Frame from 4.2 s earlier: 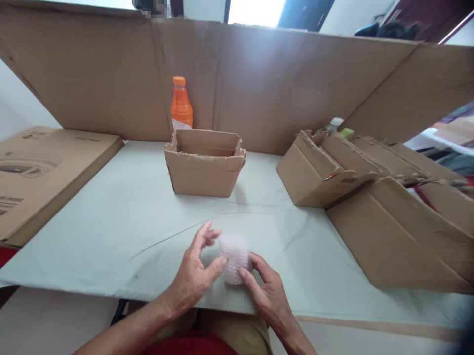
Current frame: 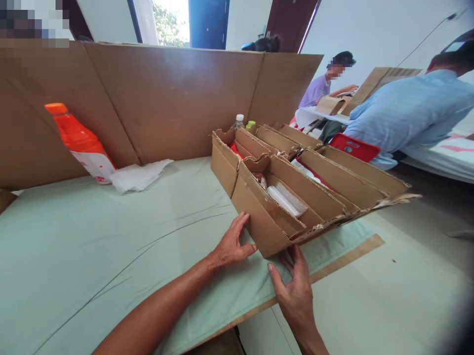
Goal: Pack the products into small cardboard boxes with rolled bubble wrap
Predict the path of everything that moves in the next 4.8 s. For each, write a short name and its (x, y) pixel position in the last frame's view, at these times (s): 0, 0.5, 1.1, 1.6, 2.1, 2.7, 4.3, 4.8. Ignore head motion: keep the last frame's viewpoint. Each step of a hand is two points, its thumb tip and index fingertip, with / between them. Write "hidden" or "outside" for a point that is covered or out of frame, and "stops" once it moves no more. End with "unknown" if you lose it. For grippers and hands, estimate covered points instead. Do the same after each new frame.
bubble wrap roll: (287, 200) (287, 200) (287, 200) (279, 189) (266, 187) (193, 248) (128, 168) (128, 168)
left hand: (256, 250)/(250, 215) (247, 323)/(256, 292) (234, 325)/(245, 311) (237, 329)/(247, 316) (234, 324)/(244, 302) (191, 255)/(201, 241) (150, 203)/(154, 194) (150, 202)/(155, 195)
right hand: (271, 263)/(293, 241) (271, 262)/(285, 241) (275, 278)/(274, 262) (282, 190)/(279, 186) (256, 168)/(262, 173) (220, 193)/(219, 189) (236, 149)/(237, 151) unknown

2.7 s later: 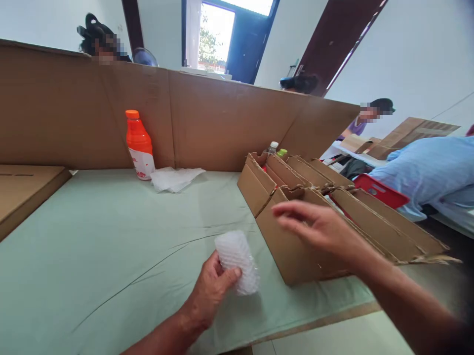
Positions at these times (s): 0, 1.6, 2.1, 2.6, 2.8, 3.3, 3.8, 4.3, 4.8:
bubble wrap roll: (237, 261) (168, 170) stops
bubble wrap roll: hidden hidden hidden hidden (213, 148) (181, 165) stops
bubble wrap roll: hidden hidden hidden hidden hidden hidden hidden (337, 208) (385, 183)
left hand: (244, 268)/(242, 256) (181, 206)/(186, 199) (182, 206)/(187, 200) (182, 206)/(187, 200) (182, 206)/(187, 200) (181, 206)/(186, 201) (182, 207)/(184, 204) (183, 208)/(184, 205) (233, 217)/(230, 209)
right hand: (276, 219)/(269, 214) (272, 175)/(271, 176) unknown

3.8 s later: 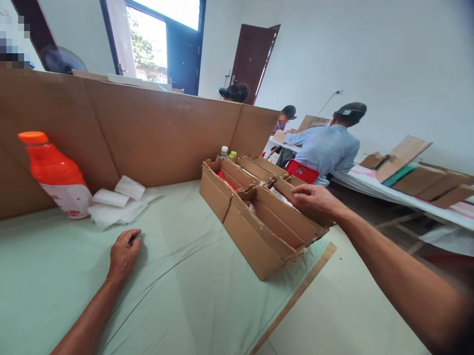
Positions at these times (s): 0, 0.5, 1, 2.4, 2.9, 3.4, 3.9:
bubble wrap roll: hidden (280, 196) (306, 174) (103, 202) (102, 202) (98, 201) (97, 201)
bubble wrap roll: hidden (259, 177) (259, 177) hidden hidden (168, 155) (109, 182)
left hand: (139, 238)/(142, 232) (140, 239)/(142, 234) (196, 238)/(192, 227) (113, 214)/(105, 202) (112, 217)/(100, 205) stops
right hand: (292, 197)/(289, 197) (287, 215)/(281, 215) (319, 190)/(316, 193) unknown

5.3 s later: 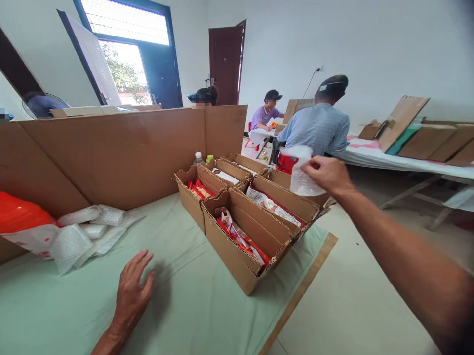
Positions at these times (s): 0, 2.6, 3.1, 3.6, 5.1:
bubble wrap sheet: (304, 172) (157, 303) (158, 301) (159, 310) (110, 310)
bubble wrap roll: hidden hidden hidden (250, 160) (129, 217)
left hand: (151, 269)/(153, 256) (146, 284)/(145, 268) (146, 283)/(146, 268) (148, 288)/(144, 273) (89, 297)/(99, 272)

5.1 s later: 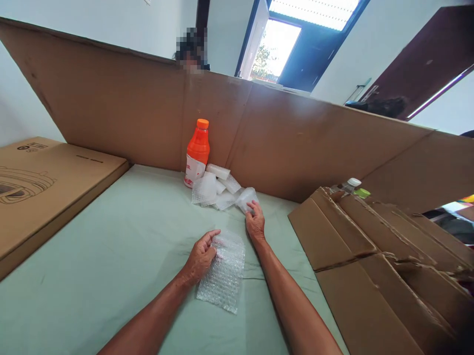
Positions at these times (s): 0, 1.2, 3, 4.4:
small open cardboard box with red packets: (385, 311) (385, 311) (385, 311) (253, 339)
bubble wrap sheet: (223, 271) (230, 271) (232, 225) (232, 225)
left hand: (220, 250)/(222, 232) (227, 254)/(227, 240) outside/(192, 346) outside/(196, 316)
right hand: (246, 212)/(245, 204) (250, 212)/(244, 207) (267, 239)/(262, 226) outside

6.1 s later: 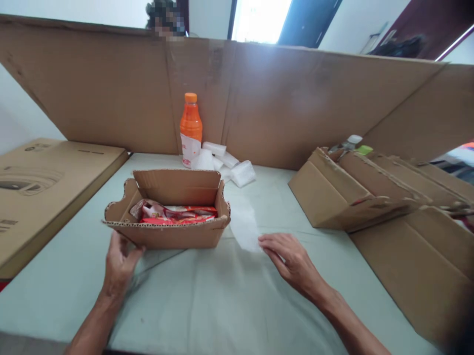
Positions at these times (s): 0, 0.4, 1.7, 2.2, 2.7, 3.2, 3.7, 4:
small open cardboard box with red packets: (170, 211) (167, 220) stops
bubble wrap sheet: (243, 222) (249, 275) (246, 305) (250, 294) (251, 318) (247, 309) (249, 338) (237, 330)
left hand: (144, 242)/(130, 222) (228, 326)/(228, 279) (228, 309)/(235, 280) (232, 295)/(236, 270) (232, 304)/(241, 273) (230, 296)/(232, 265) (231, 322)/(240, 278) (231, 319)/(227, 268)
right hand: (267, 247)/(259, 246) (265, 303)/(255, 302) (263, 315)/(254, 307) (256, 317)/(246, 305) (264, 322)/(256, 307) (254, 304)/(252, 294) (255, 327)/(250, 298) (252, 311)/(250, 306)

